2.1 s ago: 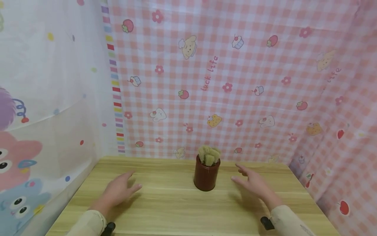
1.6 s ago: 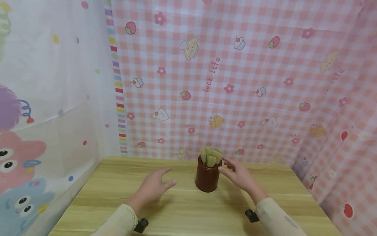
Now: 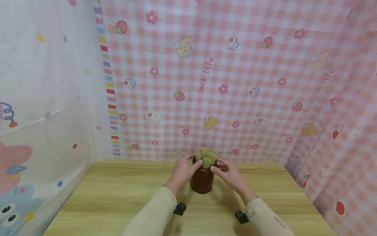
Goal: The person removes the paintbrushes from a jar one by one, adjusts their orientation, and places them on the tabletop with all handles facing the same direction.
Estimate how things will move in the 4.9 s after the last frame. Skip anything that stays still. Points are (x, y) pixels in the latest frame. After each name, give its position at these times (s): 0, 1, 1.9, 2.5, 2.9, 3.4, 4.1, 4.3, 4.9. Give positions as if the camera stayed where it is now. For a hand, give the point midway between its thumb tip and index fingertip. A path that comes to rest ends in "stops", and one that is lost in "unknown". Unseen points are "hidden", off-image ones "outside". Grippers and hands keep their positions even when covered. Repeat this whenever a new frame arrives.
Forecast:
yellow-handled paintbrush: hidden (203, 151) (194, 146) (194, 148) (192, 147) (189, 150) (176, 157) (173, 159) (165, 169)
left hand: (197, 156) (200, 149) (188, 132) (184, 130) (181, 129) (177, 131) (168, 136) (166, 138) (161, 147)

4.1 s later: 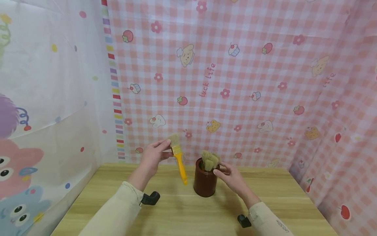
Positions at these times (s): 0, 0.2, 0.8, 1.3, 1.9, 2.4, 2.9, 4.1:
yellow-handled paintbrush: (179, 159) (176, 161) (168, 172) (161, 177) (157, 182) (155, 184) (158, 190) (135, 200)
left hand: (171, 139) (169, 141) (165, 149) (159, 156) (156, 160) (154, 163) (156, 168) (136, 179)

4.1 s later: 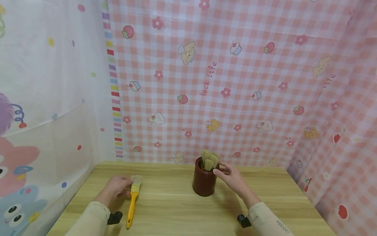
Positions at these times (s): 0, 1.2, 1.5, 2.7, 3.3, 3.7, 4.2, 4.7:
left hand: (135, 178) (132, 184) (134, 184) (136, 179) (146, 173) (155, 172) (165, 171) (179, 170)

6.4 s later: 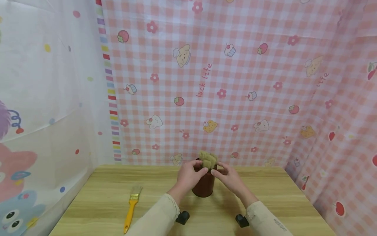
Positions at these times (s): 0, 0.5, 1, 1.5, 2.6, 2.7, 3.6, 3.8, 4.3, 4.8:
narrow yellow-handled paintbrush: hidden (208, 164) (208, 165) (208, 164) (205, 164) (205, 162) (186, 154) (185, 155) (178, 157) (171, 161)
left hand: (204, 163) (205, 164) (206, 165) (206, 164) (204, 153) (204, 152) (183, 138) (182, 137) (176, 139) (169, 143)

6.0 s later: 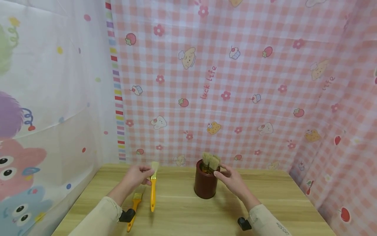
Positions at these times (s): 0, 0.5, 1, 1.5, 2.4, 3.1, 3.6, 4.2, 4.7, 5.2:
narrow yellow-handled paintbrush: (154, 186) (147, 199) (147, 197) (148, 198) stops
left hand: (155, 168) (150, 183) (149, 187) (149, 192) (153, 185) (201, 157) (205, 157) (203, 158) (203, 156) (198, 142)

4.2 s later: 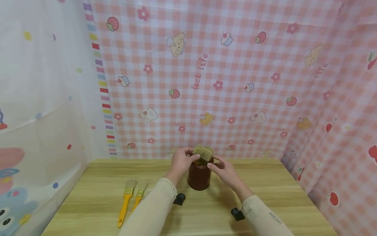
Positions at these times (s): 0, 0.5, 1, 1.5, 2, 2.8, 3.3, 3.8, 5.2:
yellow-handled paintbrush: (199, 154) (198, 155) (195, 149) (191, 145) (180, 149) (157, 175) (150, 187) (148, 196) (146, 205)
left hand: (196, 151) (196, 149) (190, 135) (184, 131) (174, 135) (156, 158) (151, 168) (149, 176) (168, 167)

